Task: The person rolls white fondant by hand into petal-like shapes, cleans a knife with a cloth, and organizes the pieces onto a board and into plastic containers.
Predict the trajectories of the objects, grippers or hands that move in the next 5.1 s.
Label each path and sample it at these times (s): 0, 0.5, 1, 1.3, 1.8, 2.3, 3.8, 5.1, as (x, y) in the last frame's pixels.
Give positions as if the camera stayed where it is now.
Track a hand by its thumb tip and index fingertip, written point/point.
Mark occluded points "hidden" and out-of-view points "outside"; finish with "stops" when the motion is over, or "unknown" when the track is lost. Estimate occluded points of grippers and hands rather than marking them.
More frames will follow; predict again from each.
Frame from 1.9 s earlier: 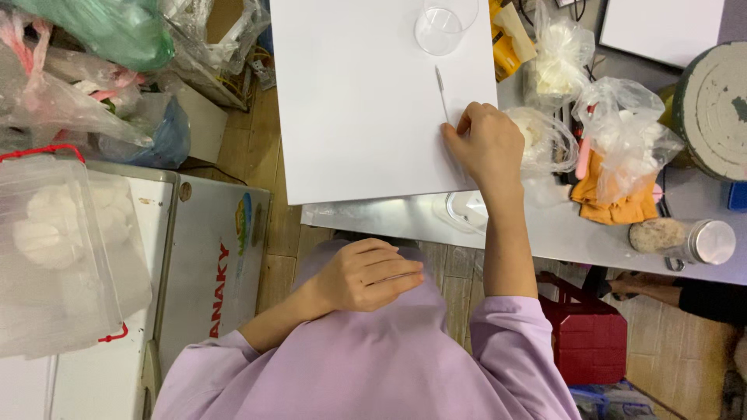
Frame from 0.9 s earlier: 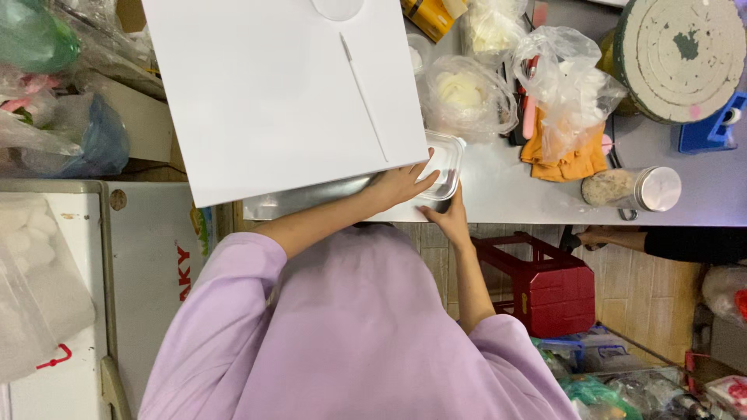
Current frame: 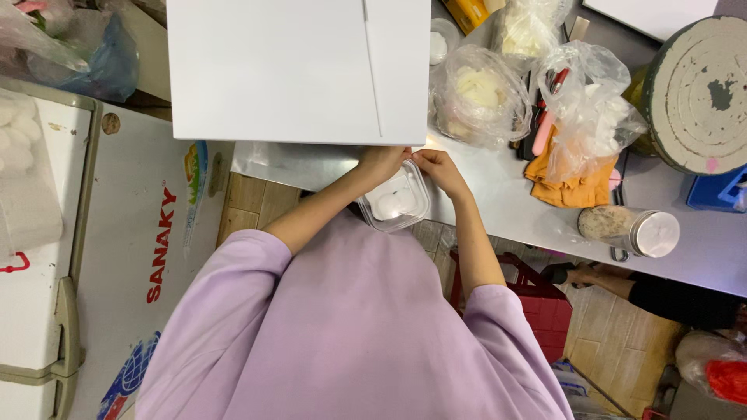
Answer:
clear square plastic container of fondant discs: (393, 196) (395, 198) (394, 199) (398, 193) (404, 190) (406, 186) hidden (360, 198)
clear square plastic lid: (393, 195) (395, 198) (395, 199) (414, 194) (488, 193) (486, 199) stops
stack of white fondant discs: hidden hidden hidden hidden hidden hidden (416, 191) (388, 130)
left hand: (409, 155)/(404, 152) (406, 152)/(398, 152) (404, 156)/(399, 158) (410, 147)/(408, 134) (390, 174)/(394, 163) (396, 175)/(396, 174) (413, 215)/(409, 195) (358, 135)/(329, 146)
right hand: (415, 155)/(409, 162) (411, 158)/(408, 163) (415, 163)/(418, 162) (452, 164)/(449, 167) (529, 187)/(539, 184) (427, 178)/(440, 154) (443, 212)/(409, 178) (386, 142)/(394, 131)

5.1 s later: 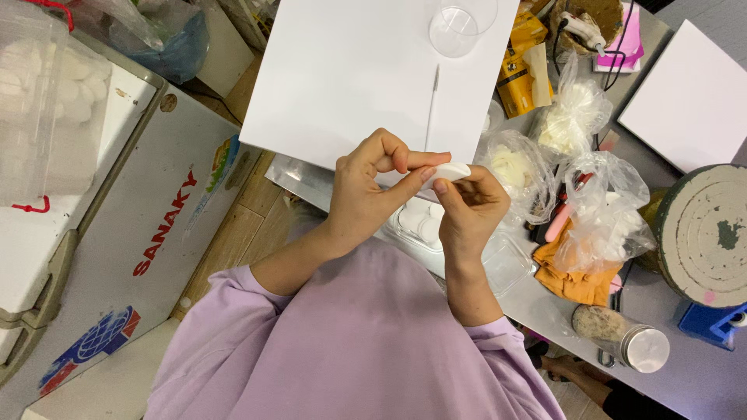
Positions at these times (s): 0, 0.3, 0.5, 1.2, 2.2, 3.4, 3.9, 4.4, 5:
stack of white fondant discs: (451, 171) (440, 181) (435, 185) (446, 175) (416, 176) (417, 183) stops
left hand: (429, 168)/(402, 169) (428, 199)/(422, 149) (428, 207)/(445, 161) (427, 182)/(436, 168) (413, 173)/(409, 169) (403, 170)/(402, 164) (403, 177)/(393, 171) (411, 173)/(398, 165) (403, 172)/(395, 166)
right hand: (439, 181)/(450, 174) (440, 180)/(446, 178) (434, 184)/(435, 169) (434, 185)/(442, 180) (414, 178)/(424, 180) (412, 179)/(418, 181) (411, 182)/(417, 182) (407, 181)/(413, 183) (417, 183)/(419, 180)

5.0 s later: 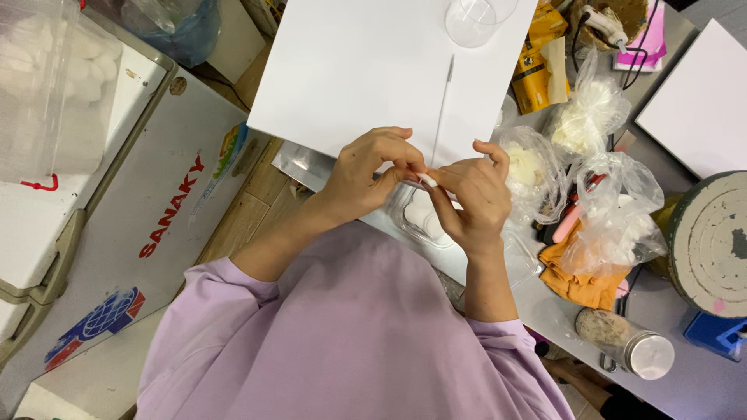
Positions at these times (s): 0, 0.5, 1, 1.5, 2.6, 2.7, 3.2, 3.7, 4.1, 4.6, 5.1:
stack of white fondant discs: (427, 180) (429, 180) (428, 161) (384, 117) (362, 66) stops
stack of white fondant discs: hidden hidden hidden hidden hidden hidden hidden (500, 205) (489, 206) (459, 187) (474, 178)
left hand: (415, 166)/(408, 159) (416, 167)/(413, 170) (409, 176)/(408, 150) (379, 128)/(381, 99) (394, 224)/(391, 199) (394, 222)/(390, 199) (397, 225)/(395, 204) (420, 223)/(420, 210) (471, 207)/(475, 194) (446, 183)/(448, 165) (433, 146)/(438, 125)
right hand: (429, 178)/(431, 175) (436, 180)/(439, 178) (434, 166)/(439, 162) (421, 167)/(435, 124) (426, 196)/(437, 190) (427, 197)/(437, 191) (430, 196)/(437, 192) (498, 209)/(515, 205) (502, 216)/(505, 204) (478, 193)/(478, 189) (494, 184)/(493, 181)

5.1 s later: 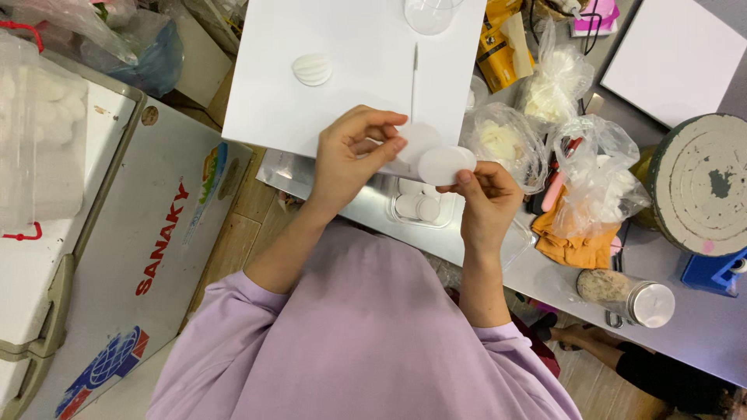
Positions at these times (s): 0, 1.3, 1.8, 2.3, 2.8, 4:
stack of white fondant discs: (446, 166) (435, 197) (433, 199) (429, 173) stops
left hand: (398, 141)/(400, 120) (432, 217)/(426, 206) (430, 223)/(431, 206) (421, 179)/(391, 172) (419, 173)/(393, 157) (412, 173)/(417, 161)
right hand: (466, 169)/(465, 165) (458, 209)/(433, 170) (461, 213)/(433, 172) (424, 184)/(431, 171) (429, 175)/(430, 167) (421, 174)/(427, 170)

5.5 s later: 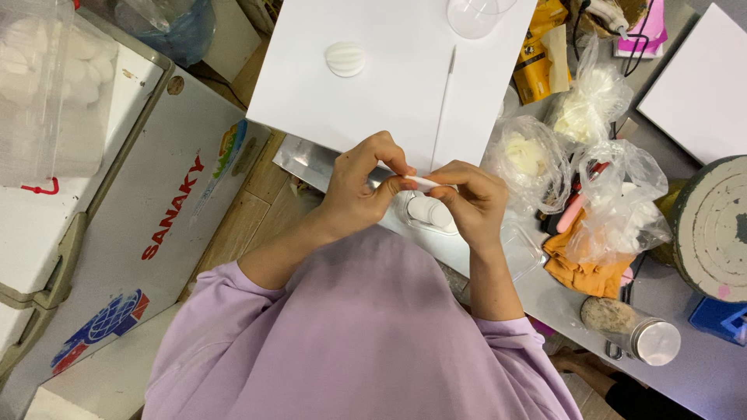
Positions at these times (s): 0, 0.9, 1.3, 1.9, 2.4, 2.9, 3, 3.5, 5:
stack of white fondant discs: (423, 182) (423, 185) (422, 188) (431, 193) (427, 198) (429, 200) (439, 198) (441, 200) (439, 193)
left hand: (417, 178)/(400, 165) (423, 188)/(419, 178) (421, 190)/(414, 181) (424, 196)/(417, 187) (419, 193)/(414, 188) (415, 188)/(413, 190) (420, 191)/(420, 189) (425, 192)/(426, 185) (422, 183)/(425, 180)
right hand: (427, 193)/(432, 179) (423, 196)/(435, 188) (427, 188)/(436, 186) (432, 194)/(441, 192) (433, 195)/(441, 194) (434, 196)/(444, 195) (443, 198)/(450, 196) (449, 203)/(456, 201) (443, 194)/(450, 194)

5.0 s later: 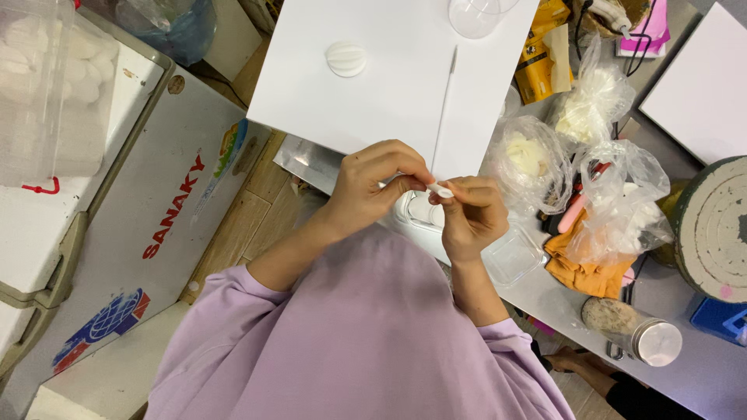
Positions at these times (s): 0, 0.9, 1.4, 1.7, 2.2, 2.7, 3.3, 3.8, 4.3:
stack of white fondant discs: (440, 190) (431, 184) (392, 179) (382, 146) (366, 90) stops
left hand: (423, 181)/(425, 178) (423, 191)/(421, 181) (379, 166)/(370, 156) (341, 155)/(312, 124) (370, 199)/(366, 197) (373, 198)/(373, 195) stops
right hand: (444, 191)/(451, 191) (440, 190)/(446, 192) (401, 180)/(409, 178) (373, 108)/(376, 103) (506, 152)/(513, 152) (429, 188)/(436, 181) (422, 202)/(432, 185) (411, 208)/(425, 184) (411, 209)/(425, 187)

